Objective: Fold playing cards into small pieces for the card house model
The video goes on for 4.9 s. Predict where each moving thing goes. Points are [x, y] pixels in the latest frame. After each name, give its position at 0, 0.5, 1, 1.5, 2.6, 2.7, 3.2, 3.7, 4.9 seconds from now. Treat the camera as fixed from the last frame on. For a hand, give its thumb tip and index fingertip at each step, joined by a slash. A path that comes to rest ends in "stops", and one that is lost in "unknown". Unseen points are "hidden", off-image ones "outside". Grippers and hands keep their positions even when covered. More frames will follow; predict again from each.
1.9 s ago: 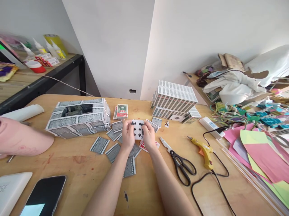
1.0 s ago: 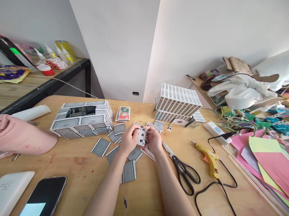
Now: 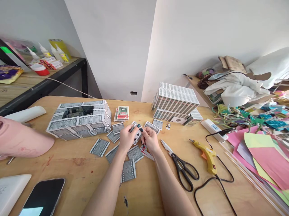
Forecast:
black spades playing card: [138, 134] [138, 136] [139, 136] [137, 136] [138, 130] [139, 129] [136, 132] stops
small bunch of red-faced playing cards: [147, 151] [148, 150] [148, 151] [148, 151] [150, 152] [150, 151] [156, 150] stops
left hand: [139, 127]/[138, 131] [138, 129]/[139, 133] [140, 130]/[140, 134] [138, 127]/[138, 125] [134, 125]/[135, 122] [134, 125]/[136, 122] [131, 128]/[132, 128] [133, 129]/[135, 127] [133, 129]/[135, 128]

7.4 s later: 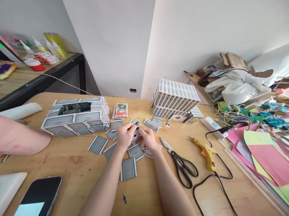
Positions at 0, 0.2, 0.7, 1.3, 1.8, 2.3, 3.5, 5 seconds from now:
black spades playing card: [136, 133] [137, 133] [137, 134] [137, 131] [141, 129] [141, 129] [140, 127] [137, 129]
left hand: [136, 125]/[137, 128] [137, 126]/[139, 128] [137, 126]/[138, 128] [136, 123]/[137, 125] [138, 126]/[140, 125] [137, 126]/[138, 127] [133, 124]/[137, 120] [132, 123]/[134, 119]
right hand: [138, 128]/[138, 136] [140, 129]/[143, 136] [140, 134]/[141, 138] [138, 132]/[134, 132] [146, 127]/[142, 125] [145, 126]/[142, 125] [145, 123]/[142, 125] [141, 127]/[138, 125]

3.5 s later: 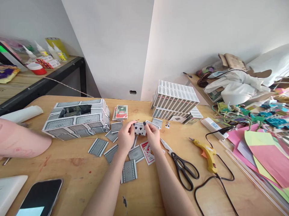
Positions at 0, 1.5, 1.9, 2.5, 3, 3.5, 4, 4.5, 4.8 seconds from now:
black spades playing card: [140, 129] [137, 131] [142, 126] [140, 129] [139, 131] [141, 131] [142, 134] [142, 134] [141, 131]
left hand: [133, 126]/[137, 122] [132, 125]/[134, 121] [138, 126]/[138, 126] [138, 127]/[138, 122] [139, 128]/[136, 128] [138, 128]/[139, 128] [138, 131]/[141, 128] [135, 133]/[141, 130] [137, 128]/[138, 130]

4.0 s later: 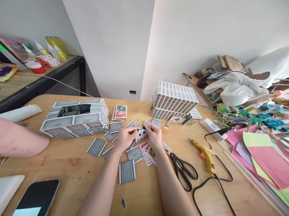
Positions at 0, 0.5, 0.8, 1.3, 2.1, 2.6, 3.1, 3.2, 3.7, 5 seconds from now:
black spades playing card: [141, 134] [141, 134] [140, 131] [137, 131] [137, 131] [137, 131] [140, 129] [140, 129] [139, 131] [138, 128]
left hand: [137, 132]/[140, 129] [134, 133]/[140, 130] [136, 128]/[137, 131] [132, 126]/[133, 130] [133, 127]/[135, 122] [132, 128]/[136, 123] [135, 129]/[140, 124] [136, 128]/[139, 124] [135, 128]/[137, 125] [135, 126]/[134, 122]
right hand: [145, 127]/[143, 127] [145, 127]/[144, 127] [144, 127]/[143, 126] [143, 130]/[139, 127] [139, 128]/[138, 127] [140, 127]/[138, 129] [144, 125]/[142, 127] [143, 125]/[141, 126] [143, 128]/[139, 126] [143, 126]/[143, 125]

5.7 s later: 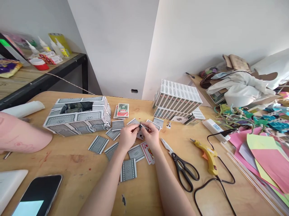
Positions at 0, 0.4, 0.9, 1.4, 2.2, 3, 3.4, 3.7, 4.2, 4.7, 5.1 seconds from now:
black spades playing card: [141, 131] [144, 129] [143, 130] [144, 130] [145, 129] [145, 126] [146, 126] [142, 125] [144, 127] stops
left hand: [139, 128]/[141, 126] [140, 128]/[143, 125] [142, 129]/[143, 124] [141, 127]/[144, 128] [142, 129]/[145, 129] [142, 127]/[139, 131] [142, 128]/[139, 130] [140, 129]/[140, 131] [142, 134]/[143, 137] [142, 134]/[144, 135] [141, 134]/[141, 138]
right hand: [143, 127]/[142, 123] [148, 124]/[146, 125] [148, 124]/[146, 123] [147, 125]/[145, 122] [153, 123]/[152, 123] [153, 121]/[152, 125] [154, 122]/[144, 122] [148, 123]/[141, 121] [149, 123]/[145, 117] stops

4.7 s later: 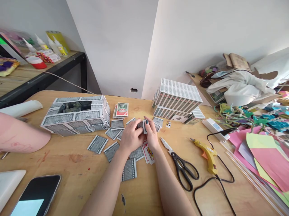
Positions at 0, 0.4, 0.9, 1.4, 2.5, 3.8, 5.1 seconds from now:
left hand: [142, 133]/[144, 135] [140, 134]/[140, 137] [139, 135]/[138, 139] [140, 134]/[139, 137] [138, 123]/[141, 124] [144, 131]/[142, 116] [141, 131]/[143, 119]
right hand: [147, 123]/[145, 118] [148, 123]/[145, 117] [146, 123]/[145, 117] [143, 124]/[144, 118] [141, 130]/[146, 116] [148, 126]/[146, 116] [145, 123]/[142, 123]

